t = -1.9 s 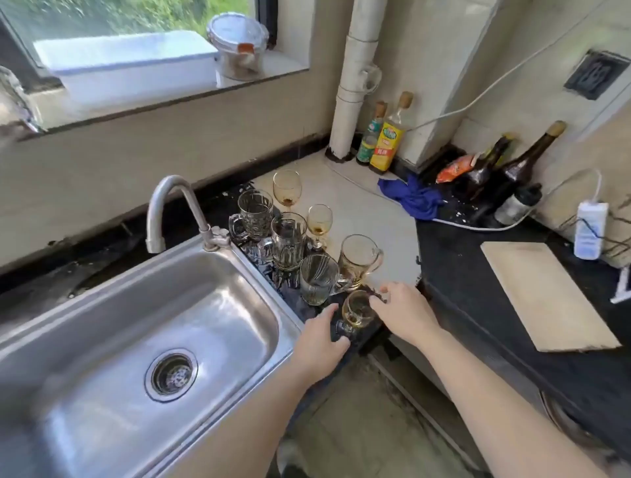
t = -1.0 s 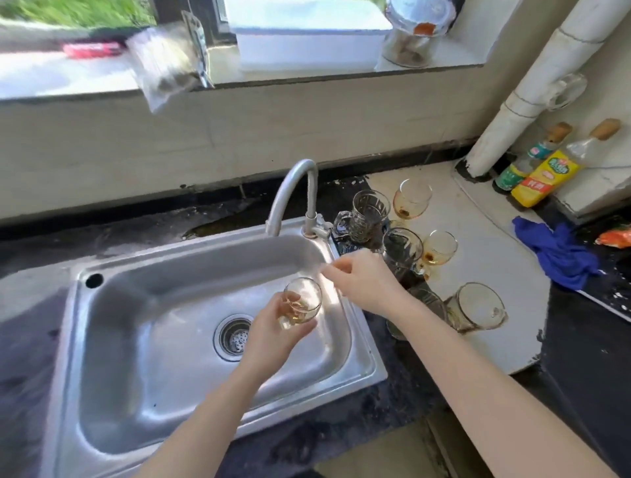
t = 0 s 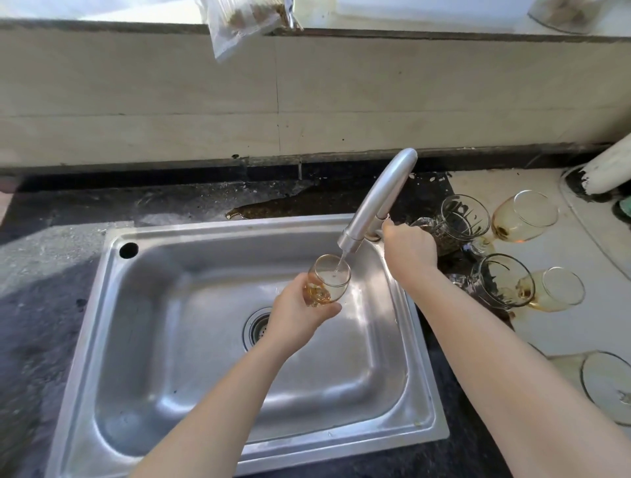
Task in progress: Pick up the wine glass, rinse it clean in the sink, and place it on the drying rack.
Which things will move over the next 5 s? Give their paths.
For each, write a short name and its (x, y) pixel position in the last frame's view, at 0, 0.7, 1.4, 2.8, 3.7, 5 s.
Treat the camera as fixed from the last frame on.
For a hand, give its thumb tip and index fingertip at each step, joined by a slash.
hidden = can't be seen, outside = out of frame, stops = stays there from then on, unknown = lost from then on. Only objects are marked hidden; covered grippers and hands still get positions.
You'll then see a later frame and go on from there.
small clear wine glass: (327, 281) (325, 279) (327, 278) (322, 272) (351, 286) (329, 273)
left hand: (340, 305)/(327, 287) (339, 304)/(328, 280) (331, 306)/(335, 285) (291, 263)/(288, 260) (365, 236)/(342, 265) (308, 285)/(299, 290)
right hand: (400, 236)/(394, 215) (377, 232)/(385, 230) (316, 286)/(325, 258) (327, 240)/(329, 250) (351, 274)/(341, 280) (318, 240)/(322, 266)

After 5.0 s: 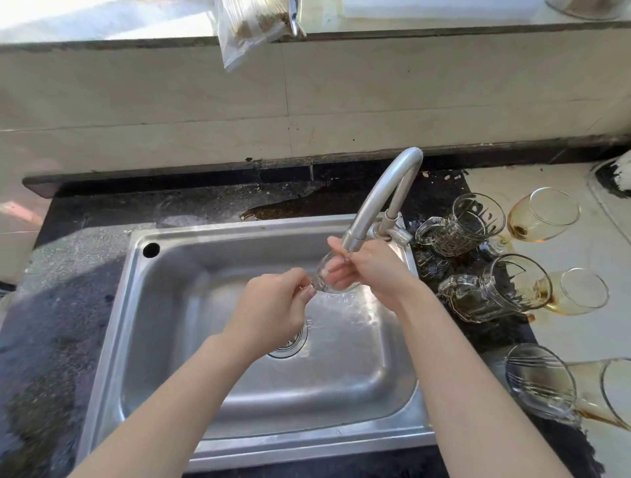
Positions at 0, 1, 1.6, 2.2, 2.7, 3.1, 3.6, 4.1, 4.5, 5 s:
small clear wine glass: (335, 273) (341, 279) (337, 283) (333, 279) (333, 286) (345, 322) (365, 413) outside hidden hidden
left hand: (314, 284)/(307, 289) (336, 312)/(330, 319) (341, 309)/(344, 304) (332, 305)/(333, 305) (319, 308)/(310, 320) (320, 308)/(319, 329) (358, 336)/(367, 332) outside unknown
right hand: (326, 240)/(329, 265) (345, 242)/(339, 260) (406, 246)/(403, 238) (415, 232)/(407, 221) (409, 238)/(399, 227) (335, 322)/(328, 271) (336, 382)/(357, 320) outside unknown

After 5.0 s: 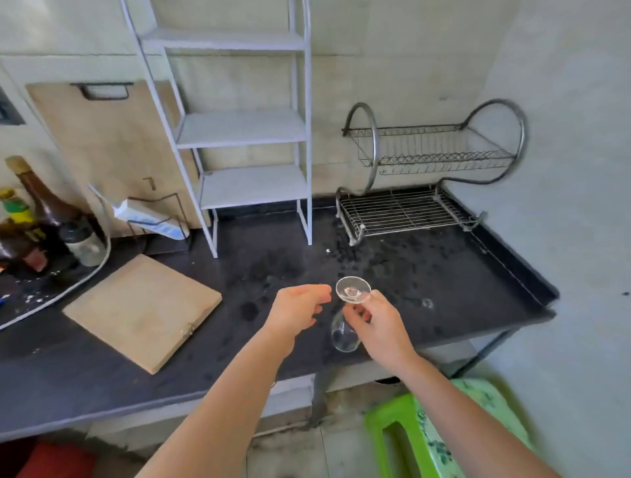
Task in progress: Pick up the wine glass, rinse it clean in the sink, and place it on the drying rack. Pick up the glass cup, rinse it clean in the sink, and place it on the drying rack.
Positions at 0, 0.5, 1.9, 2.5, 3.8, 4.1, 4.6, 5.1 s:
small clear wine glass: (347, 315) (385, 207) (363, 186) (364, 172) hidden hidden hidden hidden
left hand: (330, 289)/(334, 288) (353, 205)/(353, 192) (366, 195)/(366, 184) (267, 277)/(259, 264) outside outside unknown
right hand: (347, 310)/(351, 317) (385, 213)/(385, 218) (362, 188)/(366, 188) (307, 251)/(305, 250) outside outside unknown

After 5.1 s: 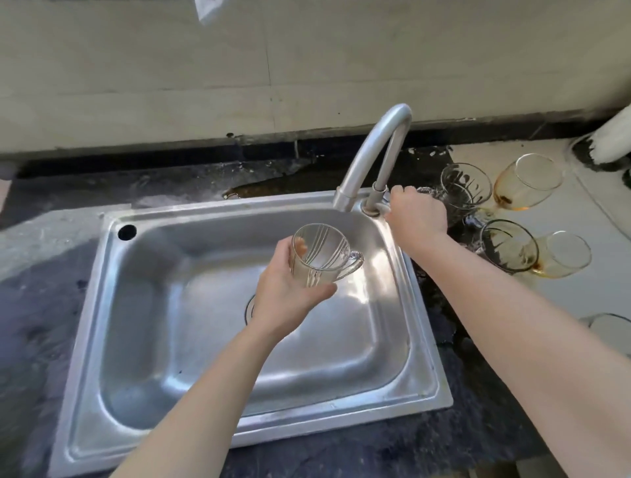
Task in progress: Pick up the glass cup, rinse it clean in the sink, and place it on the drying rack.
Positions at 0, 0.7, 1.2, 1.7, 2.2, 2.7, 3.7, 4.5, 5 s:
ribbed glass cup with handle: (319, 256) (324, 250) (325, 253) (324, 254) (315, 272) (324, 276) (326, 258) (297, 254) (305, 255)
left hand: (333, 286)/(309, 244) (339, 278)/(313, 240) (343, 285)/(322, 234) (292, 239)/(325, 241) (288, 241)/(315, 250) (299, 237)/(318, 238) (340, 222)/(332, 222) (270, 234)/(284, 250) (276, 237)/(286, 254)
right hand: (394, 207)/(398, 198) (398, 212)/(390, 203) (355, 236)/(357, 269) (359, 220)/(372, 255) (345, 240)/(355, 273) (352, 254)/(358, 266) (350, 214)/(350, 235) (308, 220)/(304, 237) (313, 217)/(316, 232)

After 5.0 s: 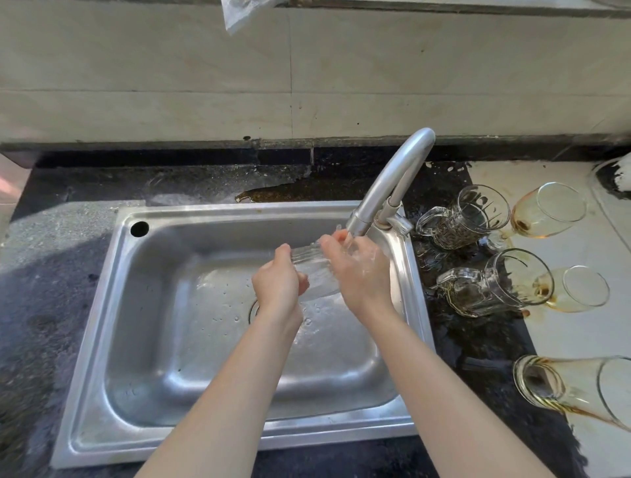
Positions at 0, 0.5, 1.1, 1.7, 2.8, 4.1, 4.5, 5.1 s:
ribbed glass cup with handle: (314, 270) (319, 264) (352, 275) (327, 271) (332, 299) (355, 294) (358, 305) (361, 352)
left hand: (287, 248)/(295, 267) (325, 273)/(328, 271) (322, 226)/(342, 245) (332, 255)/(346, 270) (354, 304)/(336, 271) (350, 272)/(344, 307) (340, 289)/(340, 307) (329, 318)/(330, 323)
right hand: (326, 233)/(328, 248) (341, 225)/(340, 258) (375, 245)/(368, 261) (352, 240)/(362, 267) (409, 227)/(399, 218) (344, 296)/(374, 265) (359, 310)/(388, 273) (407, 369)/(368, 322)

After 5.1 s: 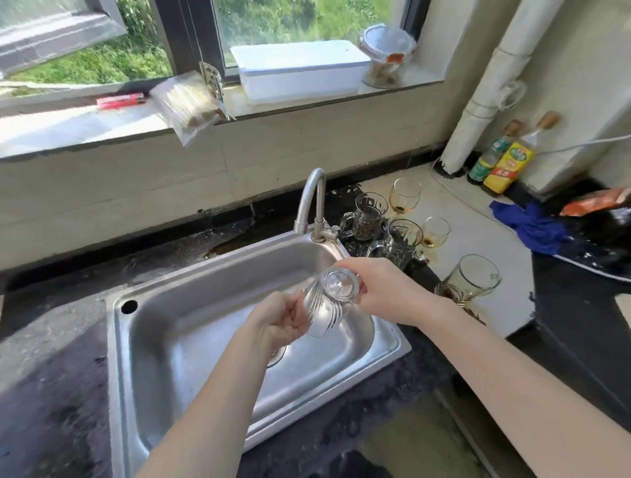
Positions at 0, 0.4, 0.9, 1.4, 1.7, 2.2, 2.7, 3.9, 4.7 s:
ribbed glass cup with handle: (329, 301) (340, 311) (528, 388) outside outside hidden outside outside outside
left hand: (304, 297)/(306, 296) (324, 303)/(323, 305) (450, 350)/(457, 359) outside outside outside outside outside outside
right hand: (355, 292)/(324, 274) (365, 299)/(368, 309) (541, 388)/(567, 417) outside unknown

